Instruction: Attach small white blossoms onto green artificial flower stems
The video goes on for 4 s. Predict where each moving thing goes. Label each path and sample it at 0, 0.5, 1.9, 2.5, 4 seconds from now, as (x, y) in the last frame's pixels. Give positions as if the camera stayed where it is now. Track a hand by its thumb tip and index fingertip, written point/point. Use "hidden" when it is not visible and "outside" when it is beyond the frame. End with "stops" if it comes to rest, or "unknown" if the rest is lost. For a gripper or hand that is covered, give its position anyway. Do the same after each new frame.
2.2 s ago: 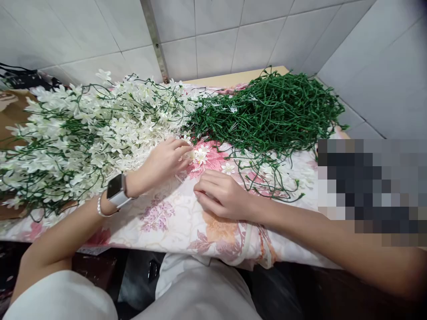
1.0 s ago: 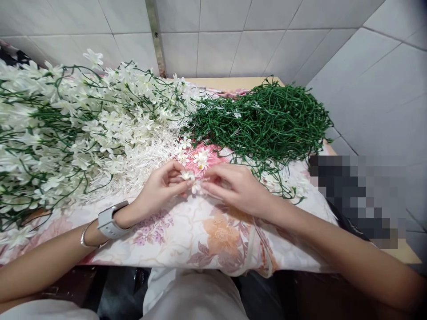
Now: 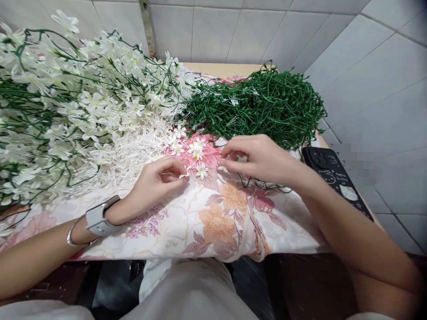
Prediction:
small white blossom: (185, 176) (191, 171) (193, 178) (194, 179) (192, 182)
left hand: (187, 180)/(186, 179) (188, 175)/(188, 173) (191, 184)/(191, 173) (194, 185)/(196, 176) (191, 185)/(192, 164)
right hand: (221, 163)/(225, 165) (216, 157)/(216, 160) (201, 179)/(203, 185) (201, 181)/(204, 188) (200, 179)/(199, 184)

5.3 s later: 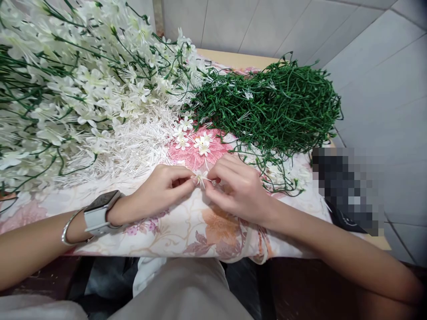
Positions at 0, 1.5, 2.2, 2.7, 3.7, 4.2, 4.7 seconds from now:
small white blossom: (201, 179) (203, 178) (196, 171) (197, 177) (203, 179) stops
left hand: (196, 181)/(183, 195) (202, 183)/(194, 196) (195, 173)/(186, 188) (192, 178)/(179, 189) (198, 178)/(189, 191) (198, 181)/(194, 191) (197, 179)/(189, 192)
right hand: (209, 178)/(212, 188) (210, 178)/(209, 185) (243, 149)/(231, 149) (235, 147)/(237, 153) unknown

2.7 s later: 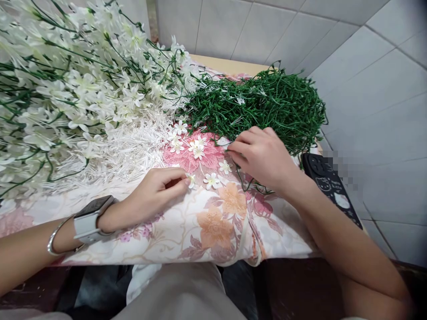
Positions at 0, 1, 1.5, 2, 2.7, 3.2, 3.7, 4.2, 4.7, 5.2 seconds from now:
small white blossom: (191, 180) (197, 182) (197, 184) (196, 182) (197, 184) (196, 187) stops
branched green stem: hidden hidden hidden hidden (209, 179) (201, 185) (200, 185) (201, 180) (200, 183) (199, 185)
left hand: (187, 182)/(173, 193) (192, 182)/(184, 195) (192, 184)/(188, 195) (191, 183)/(183, 196) (193, 185)/(192, 194) (194, 188)/(190, 197) (192, 187)/(182, 199) (192, 187)/(184, 199) (194, 188)/(193, 196) (192, 189)/(190, 198)

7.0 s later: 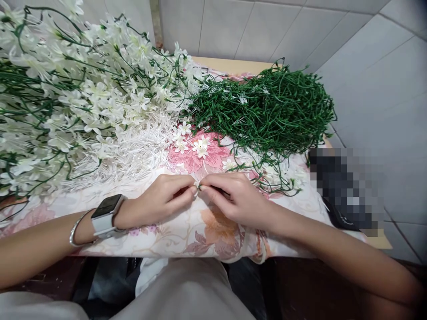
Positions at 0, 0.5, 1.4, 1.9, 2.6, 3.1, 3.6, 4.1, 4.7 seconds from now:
small white blossom: (196, 188) (190, 176) (179, 163) (179, 170) (170, 165) (164, 176) (164, 196) stops
branched green stem: (199, 188) (213, 172) (206, 147) (204, 155) (199, 159) (193, 176) (188, 169) stops
left hand: (195, 188)/(187, 200) (192, 178)/(180, 194) (179, 165)/(175, 182) (175, 170)/(176, 182) (167, 164)/(164, 180) (160, 175)/(143, 183) (180, 177)/(161, 183) (182, 179)/(162, 183) (155, 153)/(153, 152)
right hand: (204, 188)/(204, 198) (243, 173)/(238, 175) (232, 164)/(233, 163) (223, 154)/(226, 160) (291, 116)/(280, 133) (293, 116)/(284, 120) (226, 165)/(224, 169) (216, 186)/(219, 179) (231, 155)/(227, 160)

